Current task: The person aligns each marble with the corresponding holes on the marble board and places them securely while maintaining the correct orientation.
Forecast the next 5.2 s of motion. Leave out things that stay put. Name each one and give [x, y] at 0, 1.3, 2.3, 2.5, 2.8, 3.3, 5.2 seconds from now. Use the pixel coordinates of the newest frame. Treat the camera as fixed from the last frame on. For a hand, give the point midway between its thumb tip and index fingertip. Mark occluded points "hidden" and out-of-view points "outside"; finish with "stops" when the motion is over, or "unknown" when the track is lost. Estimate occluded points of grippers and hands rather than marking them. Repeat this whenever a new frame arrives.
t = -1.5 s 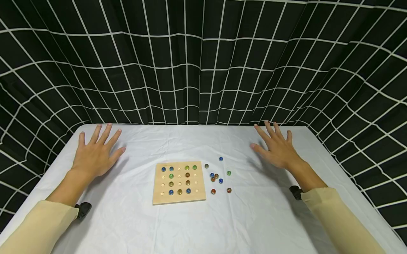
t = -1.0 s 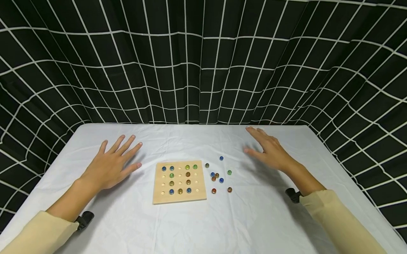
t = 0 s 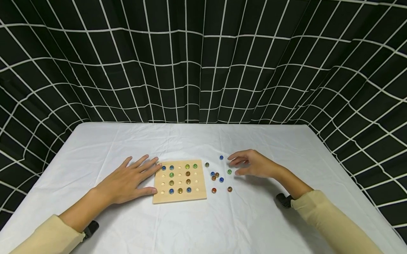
green glass marble: [230, 171] [229, 172] [206, 178] [202, 182] [199, 188] stops
right hand: [236, 167] [232, 170] [208, 177] [205, 181] [200, 188] [201, 186] [231, 187]

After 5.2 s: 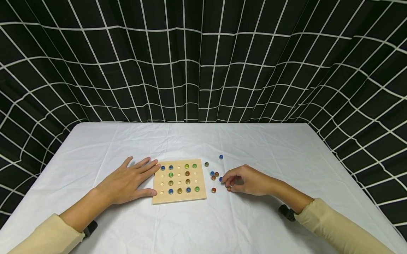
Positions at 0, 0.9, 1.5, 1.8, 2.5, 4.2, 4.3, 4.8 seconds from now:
amber glass marble: [230, 188] [209, 175] [198, 178] [196, 179] stops
right hand: [231, 187] [210, 175] [201, 178] [198, 180] [200, 177] [223, 178] stops

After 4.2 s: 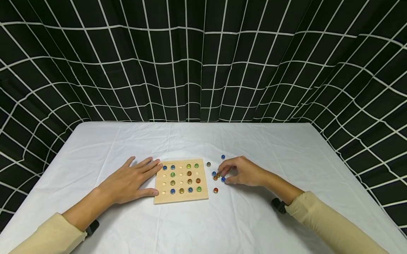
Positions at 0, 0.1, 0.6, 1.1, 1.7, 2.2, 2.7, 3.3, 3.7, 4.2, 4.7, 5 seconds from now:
blue glass marble: [223, 179] [223, 179] [223, 178] [218, 171] [203, 172] [198, 172] stops
red glass marble: [216, 190] [216, 190] [216, 190] [216, 190] [216, 190] [216, 190] [216, 190] [216, 190] [216, 190] [215, 189] [209, 185] [202, 179]
right hand: [225, 179] [225, 179] [225, 177] [220, 170] [205, 171] [200, 172] [202, 172] [217, 180] [219, 190] [218, 190] [211, 185] [204, 180]

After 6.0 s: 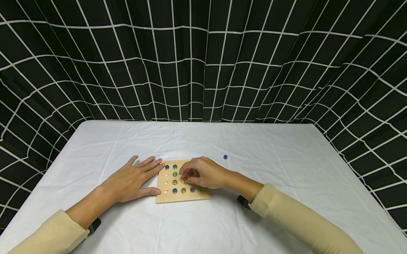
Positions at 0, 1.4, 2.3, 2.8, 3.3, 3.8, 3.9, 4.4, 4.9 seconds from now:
blue glass marble: [225, 157] [225, 157] [225, 157] [225, 156] [220, 155] [206, 159] [203, 160] [191, 167] [184, 172]
right hand: [186, 179] [203, 163] [229, 153] [228, 156] [223, 155] [209, 159] [205, 160] [193, 168] [185, 172]

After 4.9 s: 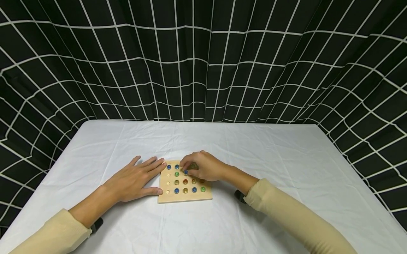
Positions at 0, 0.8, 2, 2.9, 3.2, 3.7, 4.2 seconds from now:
olive glass marble: hidden hidden [213, 164] [207, 159] [200, 158] [187, 162] [185, 166]
right hand: [187, 172] [199, 159] [215, 163] [209, 158] [201, 156] [189, 162] [186, 164]

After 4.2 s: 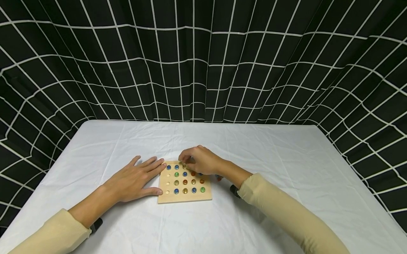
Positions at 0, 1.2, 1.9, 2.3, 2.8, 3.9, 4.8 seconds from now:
brown glass marble: [222, 175] [222, 175] [222, 175] [222, 175] [218, 169] [182, 179] [168, 189]
right hand: [186, 165] [220, 168] [224, 175] [223, 174] [220, 170] [184, 180] [169, 190]

